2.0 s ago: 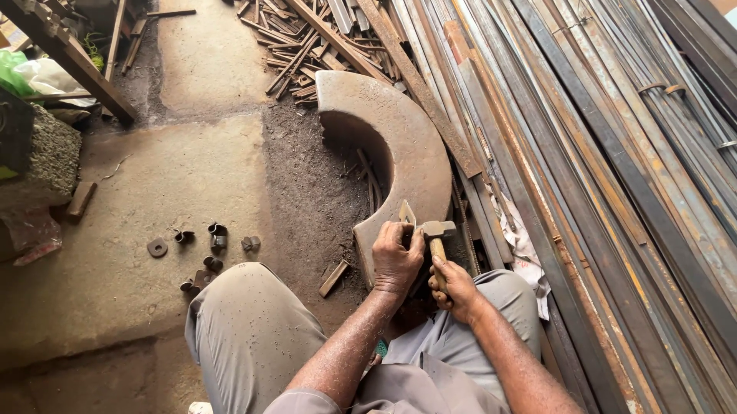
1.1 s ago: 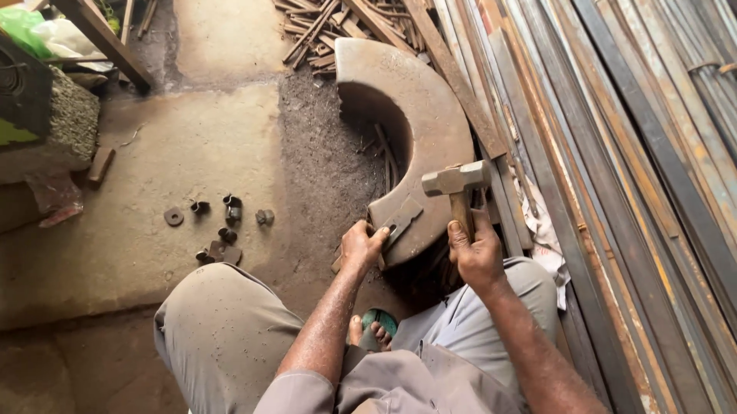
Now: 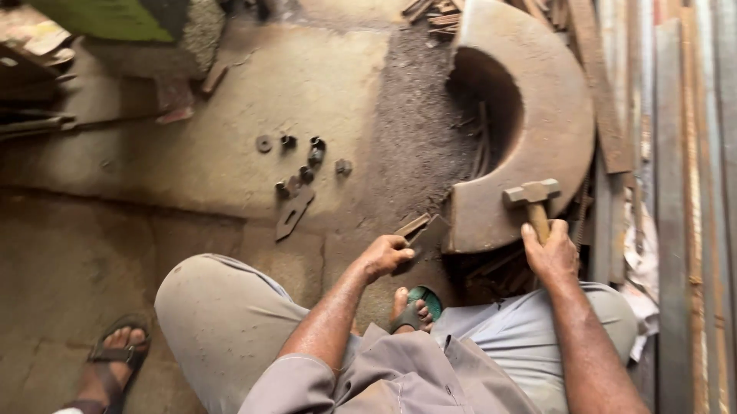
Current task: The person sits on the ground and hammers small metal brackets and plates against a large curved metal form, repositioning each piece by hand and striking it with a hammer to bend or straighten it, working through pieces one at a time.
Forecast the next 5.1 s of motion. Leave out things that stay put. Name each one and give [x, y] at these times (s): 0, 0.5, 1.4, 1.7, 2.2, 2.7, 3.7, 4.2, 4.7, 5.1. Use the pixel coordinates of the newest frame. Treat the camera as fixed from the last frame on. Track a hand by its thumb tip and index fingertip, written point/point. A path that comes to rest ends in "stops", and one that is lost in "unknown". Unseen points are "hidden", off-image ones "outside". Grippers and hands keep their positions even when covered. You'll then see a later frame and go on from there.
wooden-handled hammer: [533, 201] [538, 193] [518, 184] [518, 184] [518, 184] [518, 184] [518, 184] [520, 183] [507, 196] [482, 197]
long pointed slotted metal plate: [427, 236] [333, 203] [407, 223] [411, 226] [408, 205] [414, 200] [435, 182] [433, 187] [450, 184] [455, 178]
left hand: [417, 251]/[415, 256] [335, 212]/[330, 211] [404, 183]/[408, 189] [413, 186]/[416, 188] [400, 165]/[403, 170] [409, 180]/[404, 173] [423, 179]/[410, 170] [425, 203]/[418, 195] [438, 199]/[435, 201] [442, 199]/[434, 197]
right hand: [522, 224]/[546, 225] [530, 218]/[548, 211] [420, 196]/[416, 196] [416, 198]/[413, 198] [420, 202]/[415, 199] [437, 206]/[431, 197] [447, 203]/[456, 187] [500, 225]/[530, 211] [499, 220]/[496, 235] [476, 228]/[489, 221]

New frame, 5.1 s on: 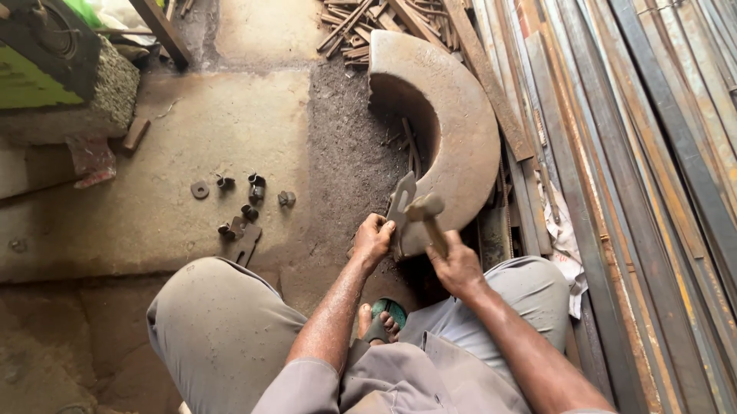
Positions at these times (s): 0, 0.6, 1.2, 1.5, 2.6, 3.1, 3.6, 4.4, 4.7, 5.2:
wooden-handled hammer: [427, 215] [428, 205] [434, 178] [434, 179] [428, 175] [441, 181] [471, 200] [471, 212] [452, 202] [440, 190]
long pointed slotted metal plate: [401, 202] [395, 224] [396, 231] [394, 231] [270, 271] stops
left hand: [393, 222]/[386, 222] [387, 239]/[384, 245] [387, 246]/[384, 252] [385, 246]/[385, 251] [181, 219]/[166, 219] [245, 226]/[235, 226] [256, 246]/[246, 243] [241, 236]/[221, 226] [256, 241]/[243, 236] [310, 251]/[304, 243]
right hand: [429, 243]/[438, 234] [431, 228]/[442, 222] [433, 216]/[442, 207] [437, 207]/[444, 205] [414, 195]/[429, 164] [438, 196]/[450, 175] [465, 217]/[483, 198] [466, 230]/[484, 207] [444, 220]/[461, 197] [437, 211]/[456, 184]

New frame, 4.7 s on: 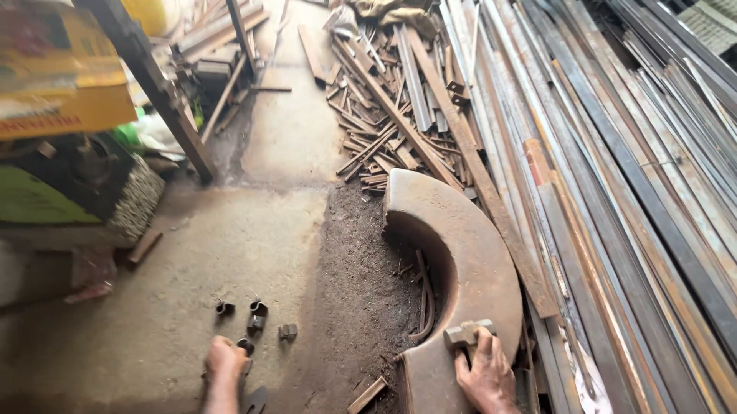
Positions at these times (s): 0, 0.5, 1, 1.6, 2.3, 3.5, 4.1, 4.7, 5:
wooden-handled hammer: [470, 336] [454, 317] [465, 360] [463, 358] [438, 370] [457, 350] [485, 352] [472, 339] [445, 355]
small D-shaped metal tab with hole: hidden hidden [414, 369] [423, 363] [418, 364] [425, 362] [429, 362] [425, 359] [415, 357]
left hand: [244, 349]/[231, 341] [303, 372]/[297, 359] [407, 371]/[400, 342] [419, 374]/[407, 350] [418, 373]/[410, 348] [418, 367]/[413, 343] [427, 378]/[414, 349] [420, 368]/[412, 344] [418, 367]/[411, 344]
right hand: [459, 354]/[479, 330] [451, 341]/[474, 312] [471, 376]/[462, 384] [465, 399]/[472, 389] [449, 402]/[458, 389] [460, 389]/[469, 381] [479, 391]/[487, 377] [470, 381]/[479, 382] [446, 387]/[458, 381]

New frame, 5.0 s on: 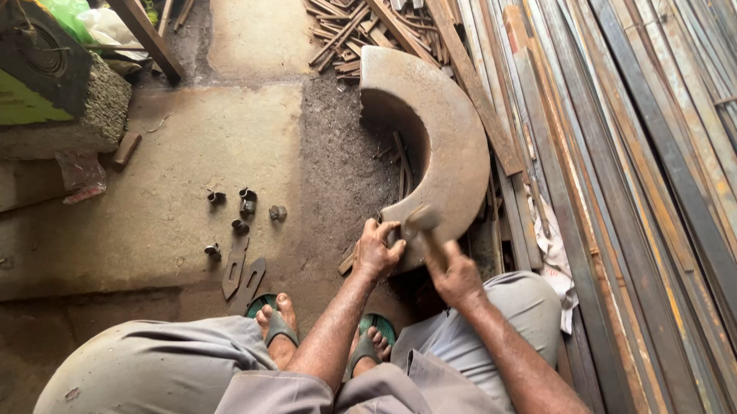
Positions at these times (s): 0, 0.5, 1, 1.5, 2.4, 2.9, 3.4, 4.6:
wooden-handled hammer: [426, 227] [451, 223] [453, 223] [457, 225] [434, 207] [453, 207] [454, 220] [449, 222]
small D-shaped metal tab with hole: [398, 233] [412, 234] [415, 229] [404, 230] [403, 233] [422, 228] [427, 229] [405, 238]
left hand: [402, 243]/[395, 224] [410, 248]/[409, 228] [406, 240]/[399, 214] [406, 237]/[397, 213] [405, 238]/[393, 225] [405, 241]/[393, 227] [422, 237]/[415, 229] [407, 249]/[399, 223]
right hand: [427, 254]/[439, 248] [449, 255]/[458, 250] [446, 250]/[447, 254] [447, 247]/[452, 257] [435, 244]/[445, 238] [449, 240]/[460, 231] [450, 249]/[461, 249] [448, 258]/[455, 257]

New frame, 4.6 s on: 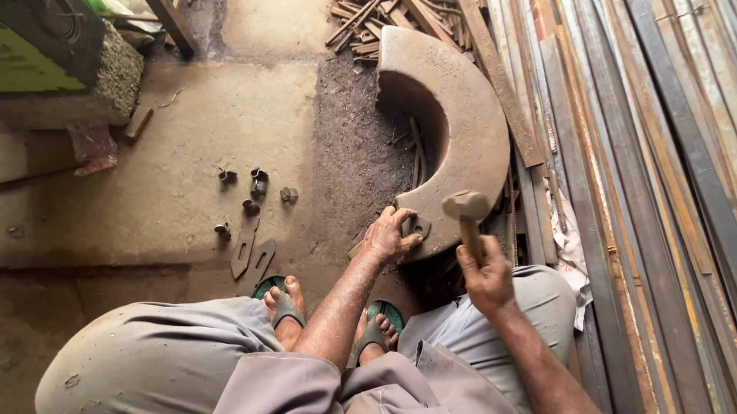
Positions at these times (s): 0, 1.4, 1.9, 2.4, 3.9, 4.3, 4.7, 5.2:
wooden-handled hammer: [466, 214] [465, 212] [462, 211] [450, 208] [469, 190] [467, 187] [471, 180] [454, 198]
small D-shaped metal tab with hole: [418, 228] [420, 224] [413, 215] [417, 215] [417, 212] [420, 210] stops
left hand: [419, 240]/[413, 213] [417, 236]/[413, 214] [423, 227]/[400, 211] [418, 230]/[403, 217] [423, 222]/[403, 216] stops
right hand: [462, 251]/[469, 250] [459, 245]/[467, 248] [455, 238]/[457, 249] [443, 235]/[455, 234] [465, 231]/[467, 227] [459, 228]/[465, 223] [463, 222]/[470, 224] [449, 226]/[458, 226]

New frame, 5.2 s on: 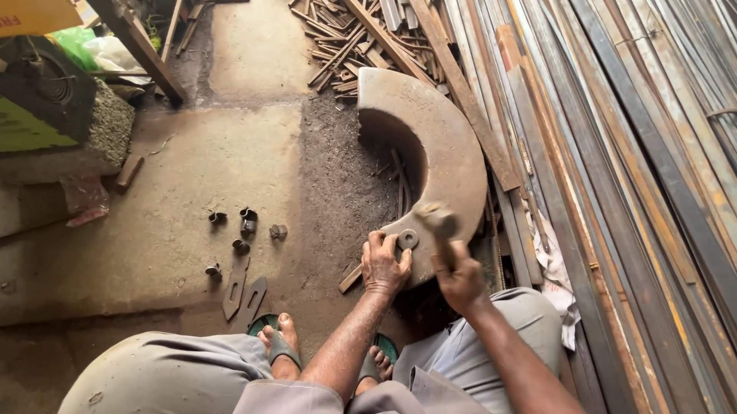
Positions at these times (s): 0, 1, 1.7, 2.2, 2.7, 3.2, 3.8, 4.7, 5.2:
wooden-handled hammer: [438, 227] [453, 225] [454, 226] [450, 232] [450, 244] [455, 230] [436, 248] [444, 225] [449, 232]
small D-shaped metal tab with hole: [408, 239] [352, 254] [291, 283] stops
small rounded metal tab with hole: [335, 341] [335, 341] [359, 272] [378, 220] [407, 254] [406, 248] stops
left hand: [408, 252]/[395, 237] [360, 251]/[349, 236] [346, 328]/[347, 327] [376, 228]/[374, 223] [399, 260]/[401, 238] [406, 261]/[397, 238] stops
right hand: [434, 255]/[444, 254] [444, 249]/[451, 265] [439, 255]/[457, 255] [443, 263]/[451, 262] [449, 259]/[445, 268] [453, 263]/[458, 261] [432, 269]/[445, 263] [442, 260]/[451, 254] [441, 258]/[452, 254]

